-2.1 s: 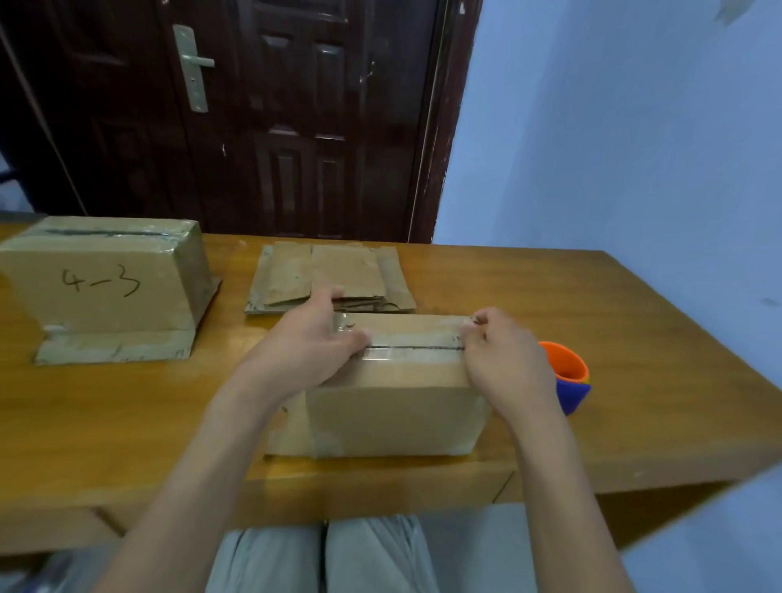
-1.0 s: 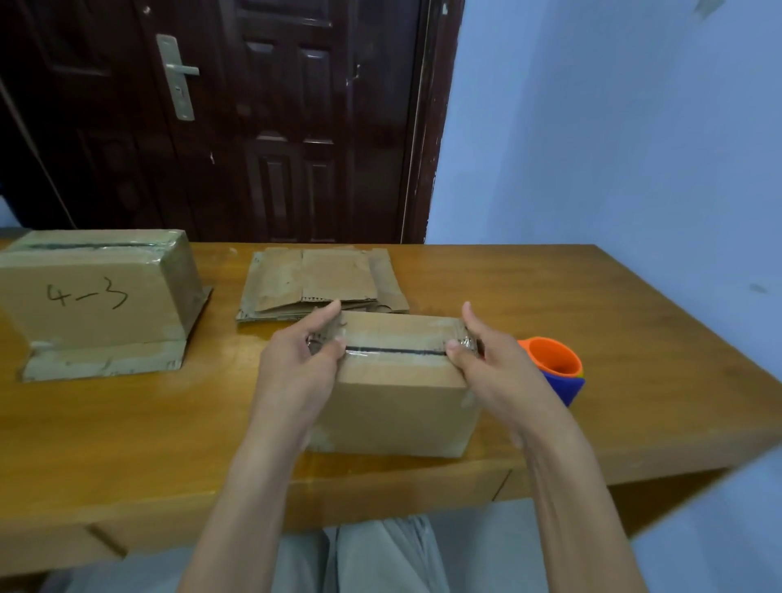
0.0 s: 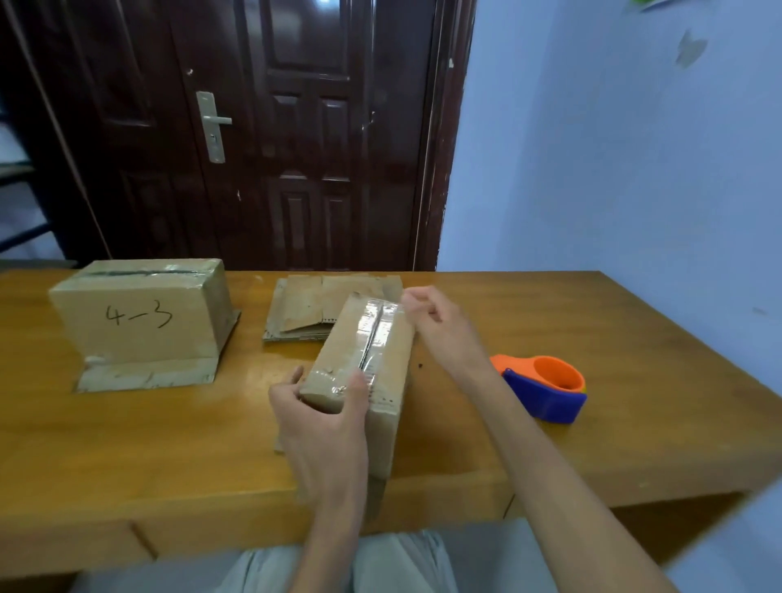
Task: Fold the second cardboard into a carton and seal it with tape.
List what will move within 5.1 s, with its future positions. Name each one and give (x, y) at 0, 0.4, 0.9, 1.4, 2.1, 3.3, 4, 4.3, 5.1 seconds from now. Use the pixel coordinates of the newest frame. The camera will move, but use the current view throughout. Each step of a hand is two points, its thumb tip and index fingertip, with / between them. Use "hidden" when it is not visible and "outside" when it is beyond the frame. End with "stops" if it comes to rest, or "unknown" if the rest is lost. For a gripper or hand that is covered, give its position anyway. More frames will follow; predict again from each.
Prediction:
taped brown cardboard carton: (363, 373) (381, 376) (377, 374) (382, 369) (373, 372) stops
orange and blue tape dispenser: (541, 385) (541, 385) (541, 385) (530, 372) (485, 354) (443, 380) (459, 385) (464, 385) (437, 334)
left hand: (360, 365)/(315, 373) (378, 395)/(369, 361) (399, 389)/(392, 376) (405, 379)/(399, 359) (428, 394)/(431, 344) (397, 362)/(409, 368) (408, 370)/(421, 376) (422, 369)/(430, 378) (389, 341)/(396, 333)
right hand: (403, 296)/(400, 291) (380, 333)/(374, 295) (408, 318)/(402, 295) (524, 403)/(545, 389) (488, 392)/(523, 370) (477, 419)/(470, 393) (490, 423)/(466, 396) (492, 411)/(467, 401) (461, 369)/(480, 356)

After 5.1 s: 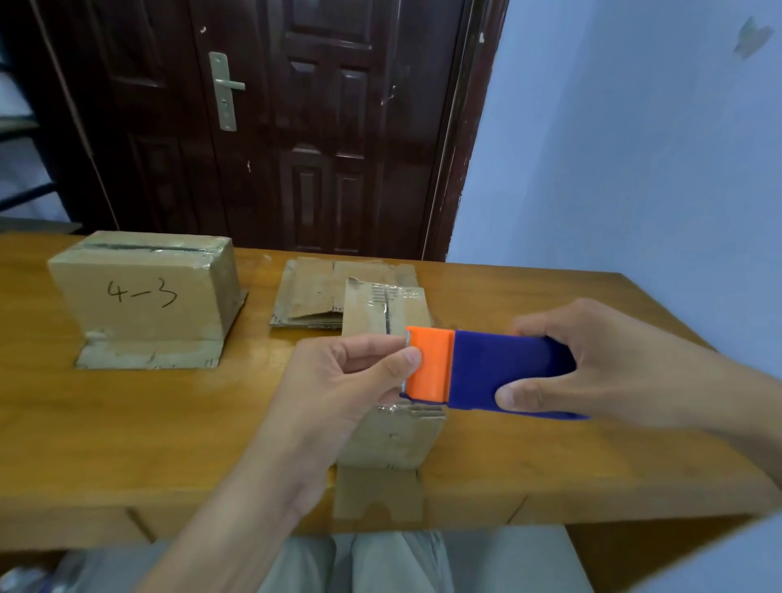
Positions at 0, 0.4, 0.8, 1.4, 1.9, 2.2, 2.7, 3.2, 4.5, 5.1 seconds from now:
taped brown cardboard carton: (389, 370) (389, 370) (389, 370) (389, 370) (389, 370) (389, 370) (389, 370) (389, 369) (403, 367) (409, 378)
orange and blue tape dispenser: (491, 370) (483, 361) (476, 375) (515, 416) (559, 394) (560, 396) (532, 406) (496, 417) (522, 405) (498, 394)
left hand: (415, 353)/(421, 342) (393, 344)/(407, 338) (399, 349)/(402, 351) (349, 402)/(350, 399) (315, 381)/(315, 387) (320, 379)/(318, 382) (328, 380)/(330, 389) (330, 384)/(331, 379) (390, 401)/(396, 373) (406, 403)/(406, 378)
right hand: (498, 394)/(518, 380) (494, 384)/(509, 375) (493, 384)/(497, 390) (527, 400)/(526, 419) (568, 381)/(570, 399) (569, 382)/(563, 405) (542, 397)/(538, 415) (505, 407)/(496, 424) (505, 386)/(521, 407) (474, 380)/(512, 373)

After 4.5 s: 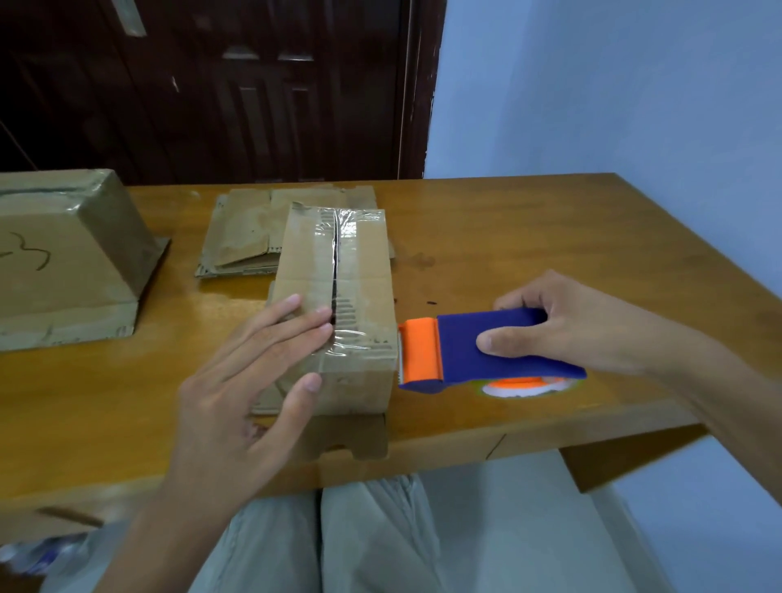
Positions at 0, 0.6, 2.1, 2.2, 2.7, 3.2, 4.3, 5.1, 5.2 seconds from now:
orange and blue tape dispenser: (486, 352) (459, 353) (475, 357) stops
left hand: (316, 365)/(325, 327) (335, 365)/(336, 332) (287, 296)/(263, 239) (279, 290)/(268, 239) (249, 306)/(278, 258) (242, 318)/(273, 265) (305, 338)/(301, 306) (306, 337)/(294, 308) (307, 334)/(294, 304)
right hand: (465, 329)/(489, 350) (428, 324)/(476, 310) (400, 292)/(387, 265) (410, 301)/(387, 269) (412, 301)/(385, 279) (417, 307)/(388, 281) (398, 317)/(386, 277) (388, 320)/(382, 279) (385, 321)/(380, 275)

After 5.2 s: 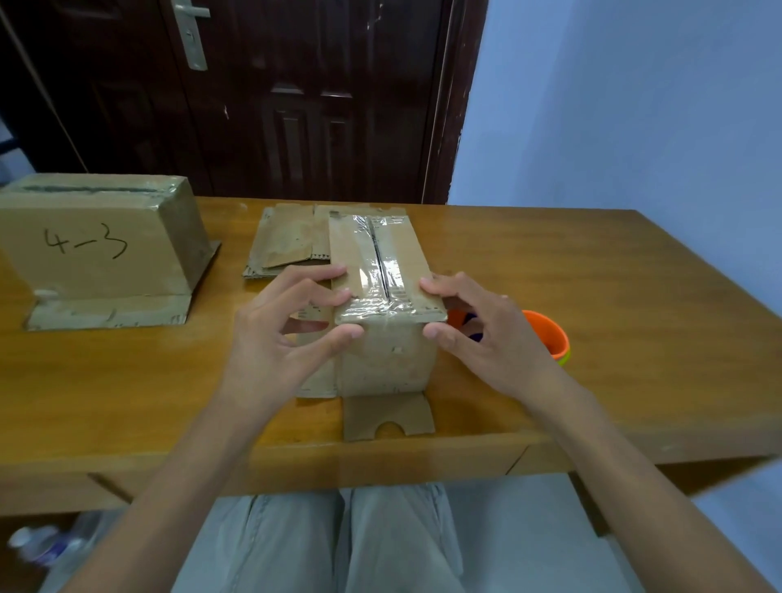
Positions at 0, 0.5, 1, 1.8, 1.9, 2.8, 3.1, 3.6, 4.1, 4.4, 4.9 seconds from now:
taped brown cardboard carton: (385, 307) (379, 307) (381, 305) (300, 318) (303, 321) (368, 353) (354, 357) (354, 356) (267, 367) (75, 394) outside
left hand: (356, 324)/(346, 297) (367, 318)/(338, 265) (342, 319)/(344, 290) (315, 259)/(265, 273) (332, 320)/(281, 256) (316, 318)/(329, 283) (357, 350)/(346, 270) (317, 324)/(307, 250) (269, 346)/(199, 235) outside outside
right hand: (428, 317)/(422, 278) (392, 317)/(414, 299) (439, 312)/(420, 287) (278, 390)/(267, 307) (310, 376)/(278, 342) (402, 351)/(393, 300) (404, 336)/(373, 309) unknown

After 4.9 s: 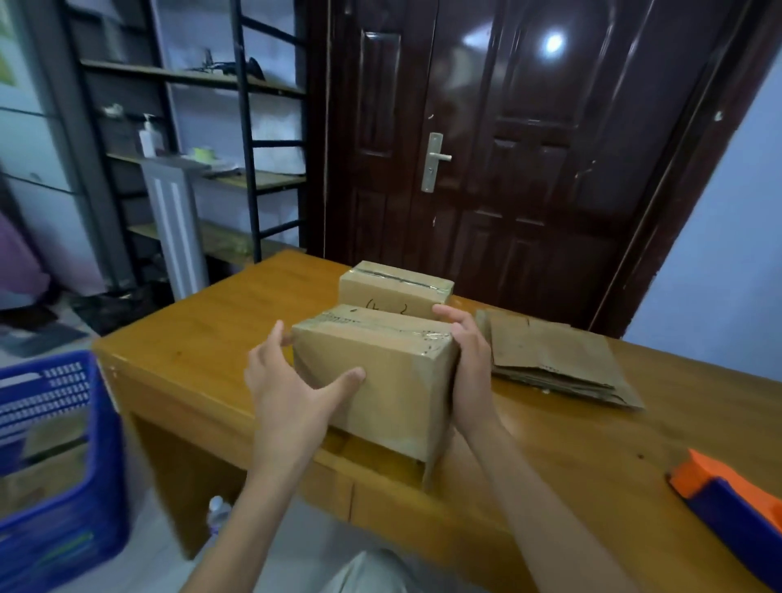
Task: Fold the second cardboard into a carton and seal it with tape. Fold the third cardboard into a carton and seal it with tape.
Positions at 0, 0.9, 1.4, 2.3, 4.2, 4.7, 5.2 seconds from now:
taped brown cardboard carton: (373, 379) (376, 352) (371, 338) (374, 334) (345, 321) stops
small folding cardboard box blank: (552, 352) (552, 352) (552, 352) (552, 352) (552, 352) (540, 348) (574, 336)
left hand: (367, 366)/(286, 316) (364, 362)/(317, 314) (302, 275)/(322, 280) (325, 278)/(354, 297) (328, 255)/(326, 238) (525, 365)/(514, 334) (577, 346)/(520, 303)
right hand: (454, 326)/(430, 311) (444, 333)/(428, 336) (456, 299)/(458, 302) (438, 309)/(425, 318) (504, 319)/(504, 306) (545, 374)/(547, 362) (619, 315)/(611, 341)

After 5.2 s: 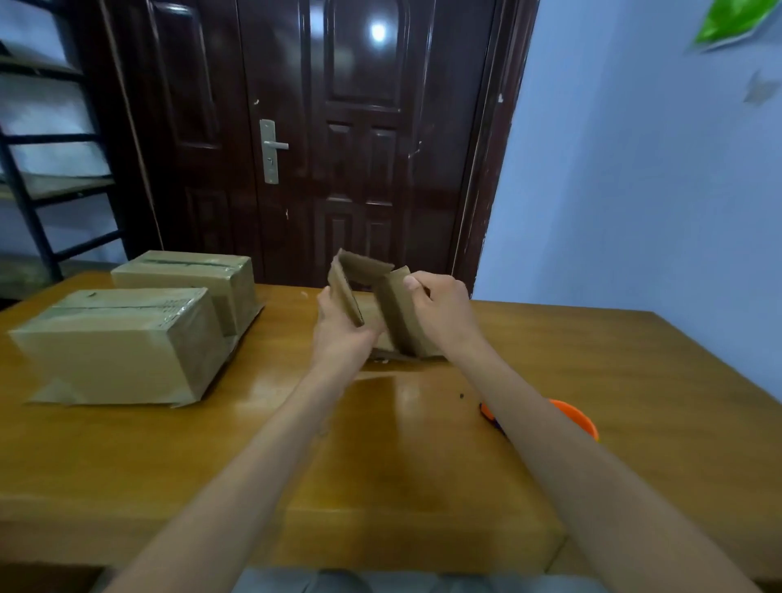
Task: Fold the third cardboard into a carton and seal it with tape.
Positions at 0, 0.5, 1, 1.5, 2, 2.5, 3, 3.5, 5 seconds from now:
orange and blue tape dispenser: (560, 422) (560, 422) (560, 422) (560, 422) (560, 422) (560, 422) (560, 422) (560, 422) (473, 415)
small folding cardboard box blank: (381, 306) (379, 376) (381, 389) (375, 400) (381, 407) (383, 408) (381, 376) (364, 425) (364, 420)
left hand: (383, 314)/(331, 284) (362, 342)/(364, 365) (377, 300)/(370, 293) (380, 367)/(369, 345) (365, 362)/(384, 340) (368, 371)/(366, 363) (406, 371)/(385, 338) (424, 409)/(431, 392) (413, 413)/(426, 394)
right hand: (411, 278)/(409, 303) (431, 314)/(423, 323) (400, 331)/(385, 318) (392, 343)/(383, 340) (392, 317)/(400, 343) (374, 335)/(373, 330) (413, 326)/(395, 319) (437, 401)/(420, 396) (481, 392)/(444, 402)

